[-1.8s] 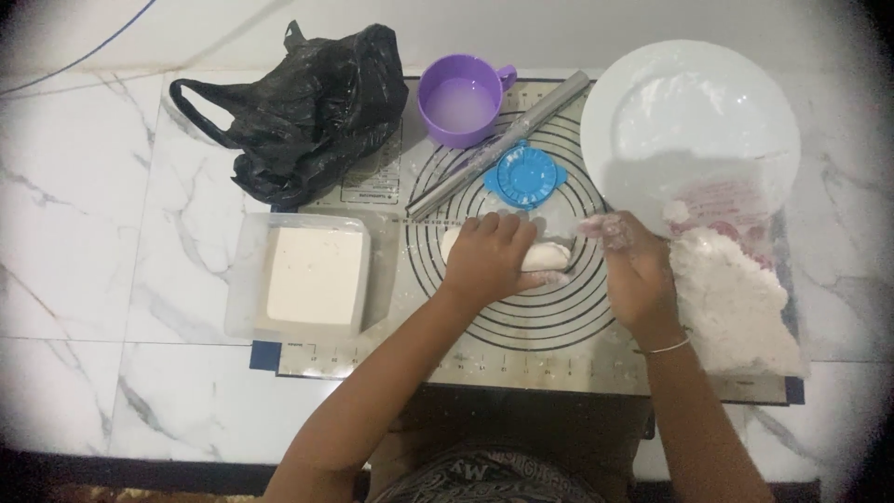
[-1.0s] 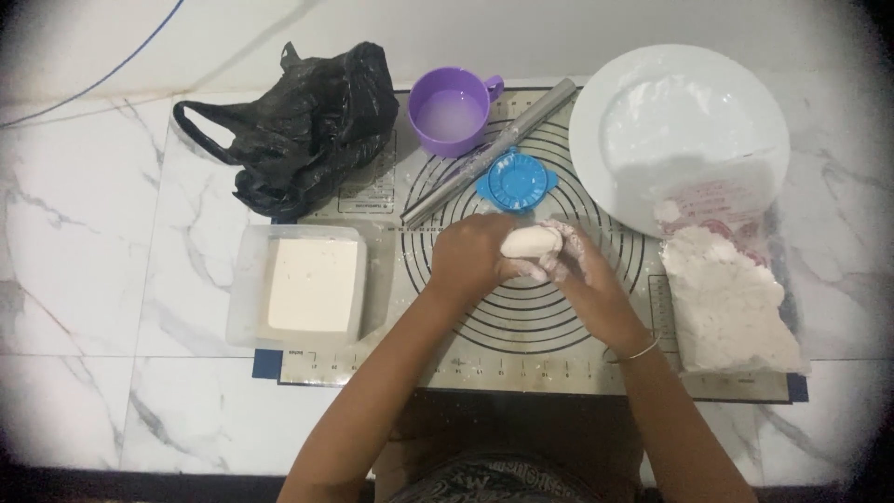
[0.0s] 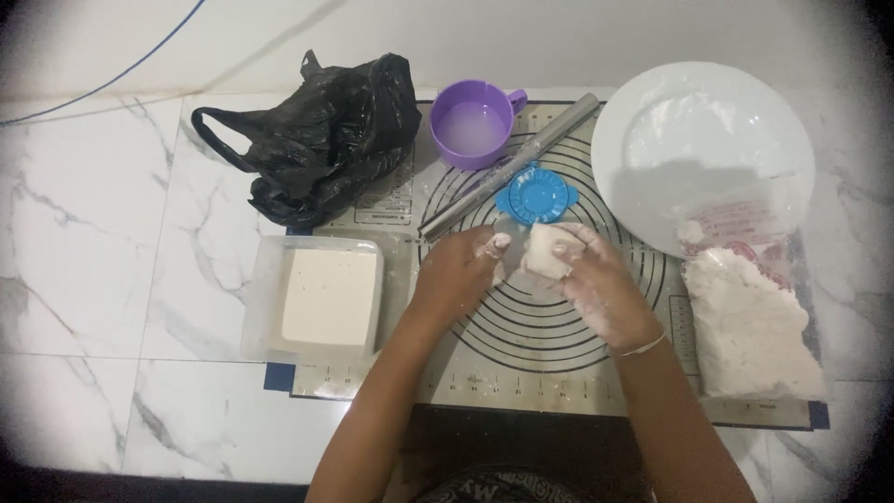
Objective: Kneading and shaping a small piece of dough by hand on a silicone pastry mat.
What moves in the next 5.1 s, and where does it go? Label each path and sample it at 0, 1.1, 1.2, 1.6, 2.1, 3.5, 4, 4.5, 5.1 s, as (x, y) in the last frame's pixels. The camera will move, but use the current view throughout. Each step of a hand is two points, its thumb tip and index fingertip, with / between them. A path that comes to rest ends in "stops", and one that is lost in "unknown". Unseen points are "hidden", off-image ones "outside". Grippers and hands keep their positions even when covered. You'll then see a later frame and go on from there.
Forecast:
large white dough log: (494, 271) (456, 256) (453, 258) (445, 267) (446, 270) stops
small white dough piece: (549, 250) (550, 302) (570, 295) (612, 288) (631, 297) (507, 296) (481, 292) (469, 297) (476, 292)
left hand: (507, 233)/(506, 257) (484, 242)/(449, 221) (483, 250)/(446, 226) (463, 274)/(448, 236) (461, 268)/(454, 247) (499, 241)/(512, 279) (458, 230)/(477, 281) (443, 233)/(461, 289) (445, 238)/(476, 275)
right hand: (544, 242)/(548, 219) (540, 319)/(550, 282) (553, 311)/(565, 275) (638, 257)/(594, 246) (653, 248)/(631, 275) (567, 279)/(572, 236) (549, 332)/(544, 300) (561, 329)/(557, 318) (572, 316)/(570, 295)

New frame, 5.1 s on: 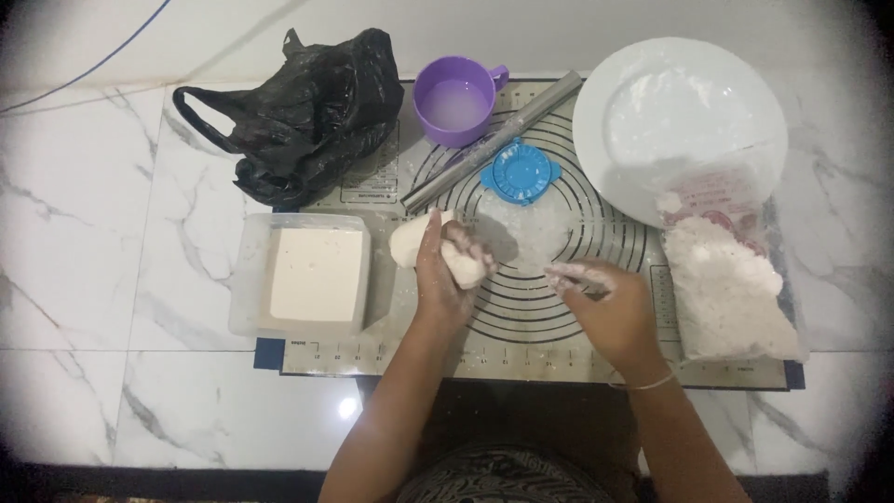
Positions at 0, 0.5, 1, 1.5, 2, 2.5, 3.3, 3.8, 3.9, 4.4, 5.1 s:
small white dough piece: (462, 264) (486, 279) (481, 218) (444, 261) (468, 272) (426, 271) (515, 265) (550, 227) (567, 213) (575, 206) (570, 227)
left hand: (431, 212)/(463, 246) (472, 226)/(505, 240) (465, 204)/(483, 189) (410, 207)/(444, 243) (459, 208)/(475, 254) (406, 212)/(427, 254) (498, 210)/(546, 218) (521, 174)/(573, 189) (518, 160)/(572, 153) (473, 169)/(506, 148) (490, 164)/(516, 165)
right hand: (556, 283)/(554, 265) (513, 313)/(498, 288) (528, 324)/(571, 274) (459, 333)/(470, 276) (498, 330)/(500, 294) (449, 345)/(448, 341) (568, 276)/(574, 257) (538, 260)/(567, 212) (549, 228)/(574, 193) (584, 165)/(578, 177) (582, 172)/(577, 209)

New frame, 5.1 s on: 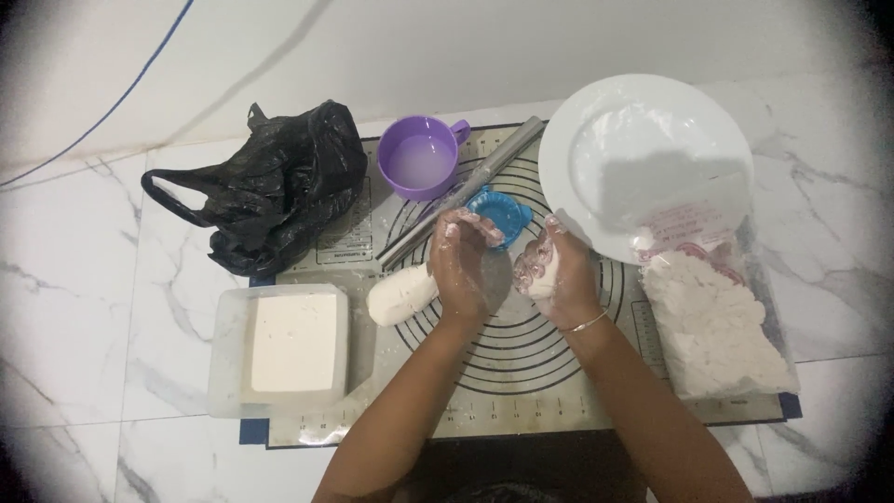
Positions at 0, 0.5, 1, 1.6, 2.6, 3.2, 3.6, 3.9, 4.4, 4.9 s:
small white dough piece: (542, 272) (546, 266) (538, 244) (553, 266) (540, 261) (545, 272) (549, 274) (547, 274) (527, 244) (494, 245)
left hand: (451, 223)/(478, 221) (450, 222)/(477, 219) (403, 219)/(431, 213) (401, 216)/(427, 211) (404, 214)/(430, 209) (408, 212)/(431, 208) (405, 212)/(429, 208) (406, 212)/(431, 209) (507, 223)/(510, 200) (491, 213)/(503, 217)
right hand: (549, 216)/(546, 255) (557, 214)/(552, 249) (558, 222)/(529, 217) (565, 216)/(553, 256) (557, 222)/(536, 244) (574, 216)/(537, 262) (553, 220)/(552, 269) (551, 222)/(550, 266) (577, 216)/(535, 206) (580, 284)/(529, 195)

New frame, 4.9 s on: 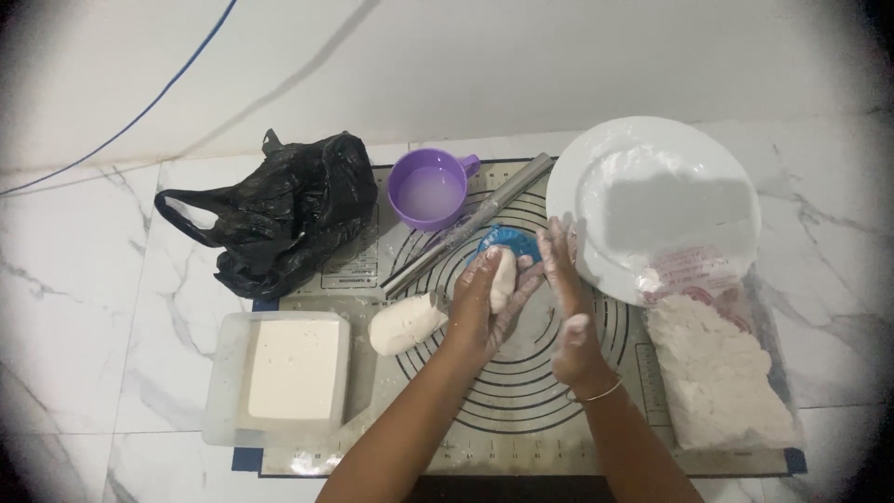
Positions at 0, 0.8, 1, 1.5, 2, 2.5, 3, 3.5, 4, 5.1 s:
small white dough piece: (501, 278) (500, 295) (500, 301) (479, 288) (470, 286) (477, 281) (478, 298) (480, 297) (532, 290) (549, 318)
left hand: (500, 247)/(512, 250) (498, 253)/(516, 274) (500, 250)/(513, 288) (469, 239)/(484, 279) (453, 235)/(470, 272) (465, 233)/(493, 233) (458, 233)/(482, 288) (461, 238)/(486, 279) (459, 256)/(524, 241) (448, 253)/(491, 223)
right hand: (589, 329)/(540, 234) (637, 268)/(538, 244) (634, 266)/(535, 245) (630, 261)/(534, 252) (629, 260)/(535, 255) (629, 256)/(536, 254) (625, 255)/(533, 256) (604, 261)/(523, 262) (496, 290)/(520, 259) (532, 292)/(524, 297)

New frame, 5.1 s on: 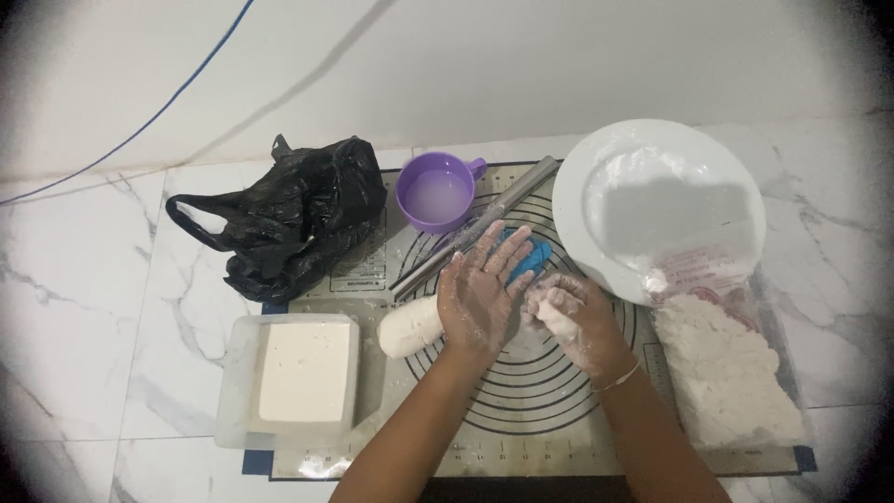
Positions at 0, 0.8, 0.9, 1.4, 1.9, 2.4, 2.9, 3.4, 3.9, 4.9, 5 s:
small white dough piece: (557, 316) (565, 312) (571, 299) (573, 290) (542, 300) (498, 288) (502, 289) (487, 281) (478, 276) (526, 299) (537, 298)
left hand: (457, 253)/(497, 223) (465, 252)/(509, 232) (465, 252)/(509, 232) (447, 257)/(478, 239) (494, 249)/(550, 237) (476, 241)/(494, 265) (492, 250)/(501, 270) (463, 241)/(489, 224) (449, 239)/(495, 216) (447, 243)/(538, 234) (446, 247)/(538, 231)
right hand: (539, 291)/(532, 296) (562, 268)/(559, 299) (573, 265)/(565, 283) (575, 273)/(569, 258) (546, 260)/(537, 270) (438, 205)/(441, 189) (432, 177)/(432, 175) (433, 195)/(431, 184) (498, 321)/(472, 289) (495, 294)/(508, 270) (505, 288)/(519, 276)

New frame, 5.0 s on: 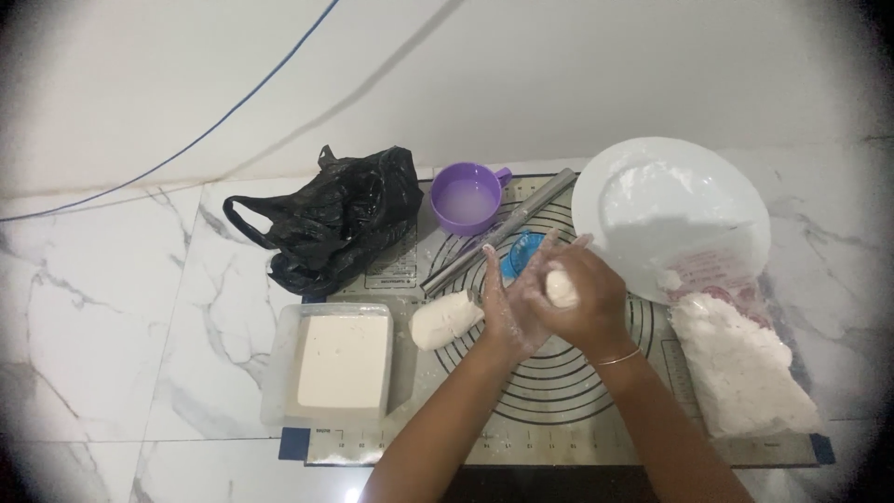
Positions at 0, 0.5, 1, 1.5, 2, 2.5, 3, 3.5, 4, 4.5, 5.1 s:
small white dough piece: (560, 288) (597, 279) (610, 274) (589, 237) (592, 269) (606, 277) (587, 241) (602, 256) (601, 274) (580, 295) (553, 365)
left hand: (478, 240)/(560, 229) (495, 237)/(556, 224) (502, 241)/(543, 225) (467, 245)/(491, 224) (465, 246)/(490, 227) (465, 246)/(490, 228) (458, 246)/(481, 227) (457, 247)/(481, 228) (456, 247)/(481, 228) (446, 245)/(469, 225) (444, 241)/(466, 219)
right hand: (530, 280)/(543, 268) (592, 248)/(591, 263) (621, 235)/(610, 259) (623, 220)/(585, 212) (605, 236)/(583, 250) (613, 238)/(608, 266) (613, 225)/(583, 225) (622, 236)/(597, 241) (615, 244)/(616, 254) (585, 270)/(571, 278) (537, 395)/(537, 345)

